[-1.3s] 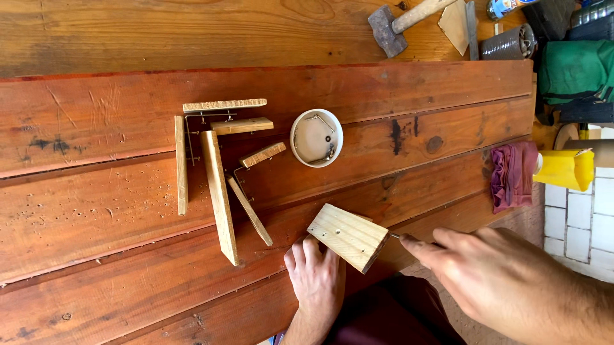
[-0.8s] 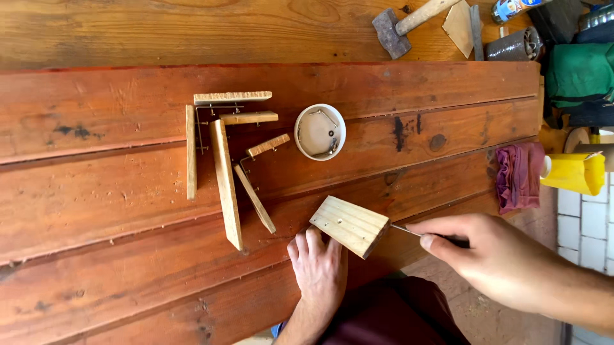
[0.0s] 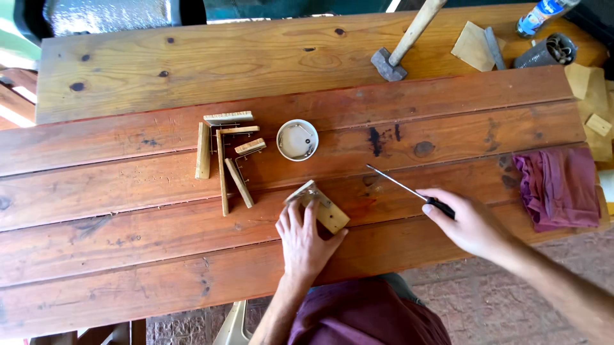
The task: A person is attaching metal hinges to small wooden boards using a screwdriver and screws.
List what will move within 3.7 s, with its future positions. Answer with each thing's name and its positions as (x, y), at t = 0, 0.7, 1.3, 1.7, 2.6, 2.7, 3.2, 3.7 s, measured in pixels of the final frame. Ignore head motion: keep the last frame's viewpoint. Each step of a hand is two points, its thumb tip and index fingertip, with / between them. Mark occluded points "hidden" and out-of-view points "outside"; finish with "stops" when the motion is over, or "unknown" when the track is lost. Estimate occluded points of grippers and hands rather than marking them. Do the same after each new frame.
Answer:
screwdriver with black and green handle: (415, 194) (499, 248) hidden hidden hidden hidden hidden hidden
L-shaped pair of hinged wooden boards: (319, 205) (290, 188) (299, 189) (317, 191) (200, 71) (191, 78) (201, 99) (208, 101)
left hand: (344, 233)/(316, 200) (314, 231)/(303, 189) (311, 239)/(306, 200) (292, 238)/(288, 198) (189, 135)/(173, 94) (180, 137)/(166, 99) (196, 154)/(181, 122) (200, 217)/(204, 206)
right hand: (425, 208)/(418, 192) (379, 192)/(376, 173) (314, 158)/(304, 146) (359, 193)/(349, 179) (251, 67)/(241, 55) (243, 73)/(230, 68) (241, 90)/(234, 88) (267, 126)/(261, 116)

